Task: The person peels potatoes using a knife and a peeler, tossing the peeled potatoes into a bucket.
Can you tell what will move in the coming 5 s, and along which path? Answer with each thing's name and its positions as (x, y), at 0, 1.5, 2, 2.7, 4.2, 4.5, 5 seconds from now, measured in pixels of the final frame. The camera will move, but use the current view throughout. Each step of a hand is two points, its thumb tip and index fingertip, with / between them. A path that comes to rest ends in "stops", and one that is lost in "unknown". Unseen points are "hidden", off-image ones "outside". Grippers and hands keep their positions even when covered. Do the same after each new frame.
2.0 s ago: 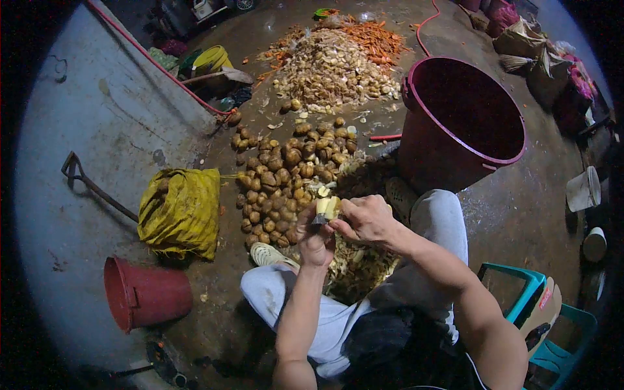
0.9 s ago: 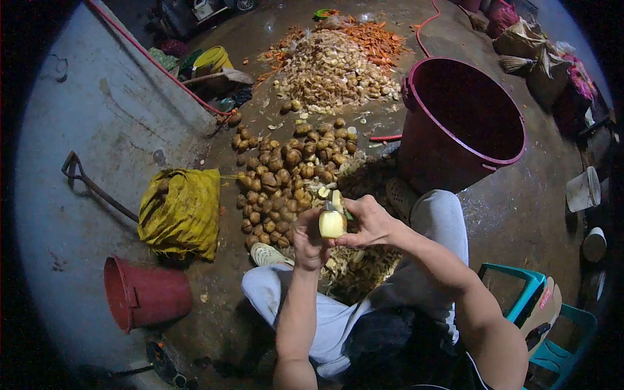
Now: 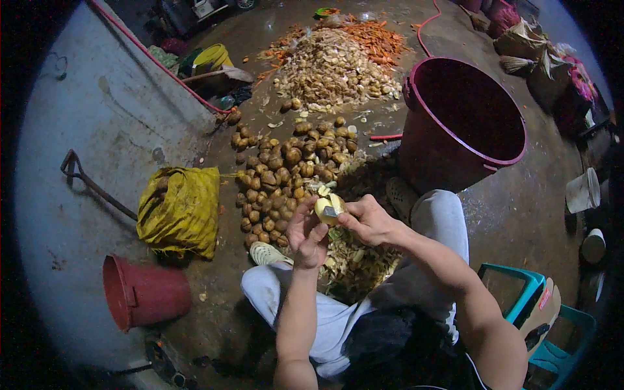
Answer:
green-handled knife: (334, 213) (337, 199) (335, 212) (339, 208) (342, 200) (335, 214) (342, 187)
left hand: (326, 225)/(313, 198) (321, 227)/(307, 200) (326, 228)/(311, 201) (325, 232)/(313, 204) (324, 228)/(316, 205) (325, 225)/(315, 205) (297, 206)/(313, 193)
right hand: (337, 218)/(348, 220) (332, 229)/(355, 214) (332, 229)/(350, 215) (335, 234)/(354, 215) (335, 230)/(358, 211) (334, 227)/(352, 217) (350, 185)/(359, 204)

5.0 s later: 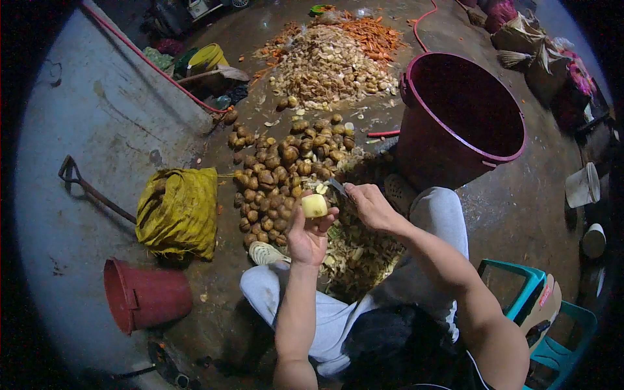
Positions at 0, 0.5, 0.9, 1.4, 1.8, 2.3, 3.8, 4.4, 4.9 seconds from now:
pale peeled potato: (314, 206) (323, 211) (327, 214) (324, 209) (323, 210) (328, 212) hidden hidden hidden
green-handled knife: (338, 187) (334, 198) (335, 200) (333, 210) (342, 188) (340, 188) (322, 232) (334, 228) (336, 222)
yellow-green Y-shaped peeler: hidden hidden hidden (392, 204) hidden hidden (349, 233) (361, 226) (366, 209)
left hand: (292, 207)/(308, 194) (307, 207)/(315, 194) (312, 211)/(320, 201) (309, 211)/(316, 201) (316, 214)/(313, 198) (329, 224)/(315, 203) (291, 212)/(289, 210) (267, 199)/(259, 203) (269, 204)/(260, 209)
right hand: (346, 185)/(356, 204) (330, 228)/(351, 206) (331, 229)/(353, 207) (332, 223)/(355, 211) (347, 184)/(361, 206) (338, 198)/(346, 215) (330, 240)/(324, 233) (342, 236)/(335, 229) (346, 222)/(349, 223)

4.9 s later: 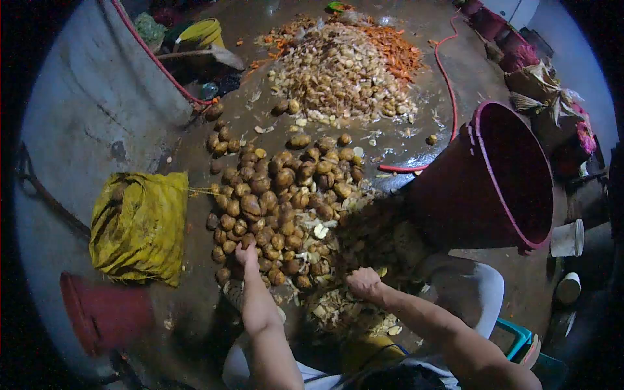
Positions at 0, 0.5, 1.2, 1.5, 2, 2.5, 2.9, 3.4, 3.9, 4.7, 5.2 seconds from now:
large oval potato: (249, 241) (272, 255) (346, 339) (353, 335) (368, 353) (348, 341) (356, 326) (351, 337) (329, 332) (378, 348) (385, 363)
green-handled knife: (341, 284) (367, 275) (367, 328) (357, 330) (393, 273) (382, 303) (366, 330) (380, 284) (433, 264) (425, 279) (436, 269)
yellow-green Y-shaped peeler: (380, 272) (406, 277) (435, 307) (430, 307) (433, 308) (437, 309) (439, 310) (419, 308) (397, 305) (390, 320) (395, 310)
left hand: (253, 240)/(240, 243) (267, 259)/(272, 249) (363, 356)/(328, 320) (369, 353)/(340, 319) (379, 374)/(351, 327) (357, 353)/(331, 322) (359, 342)/(340, 319) (344, 353)/(332, 317) (308, 340)/(317, 312) (380, 366)/(369, 326) (386, 386)/(377, 339)
right hand: (355, 286)/(357, 285) (373, 291)/(374, 287) (388, 320)/(388, 311) (383, 322)/(385, 312) (406, 279)/(401, 266) (398, 317)/(393, 300) (393, 320)/(385, 310) (393, 300)/(388, 274) (412, 299)/(422, 265) (394, 329)/(404, 288) (401, 312)/(421, 269)

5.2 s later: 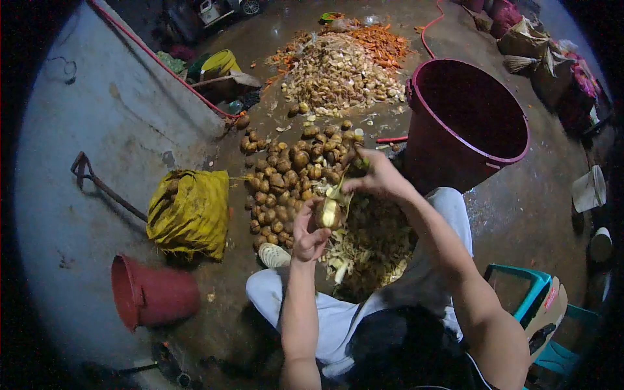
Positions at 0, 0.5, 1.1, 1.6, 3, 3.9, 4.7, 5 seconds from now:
large oval potato: (328, 214) (320, 215) (315, 216) (313, 209) (315, 216) (319, 215) (311, 215) (313, 214)
green-handled knife: (360, 157) (361, 152) (368, 144) (359, 158) (370, 142) (360, 155) (366, 149) (369, 146)
left hand: (329, 232)/(322, 198) (320, 232)/(313, 198) (303, 232)/(306, 202) (316, 225)/(301, 198) (303, 235)/(311, 202) (316, 234)/(313, 199) (303, 234)/(304, 200) (302, 234)/(305, 203)

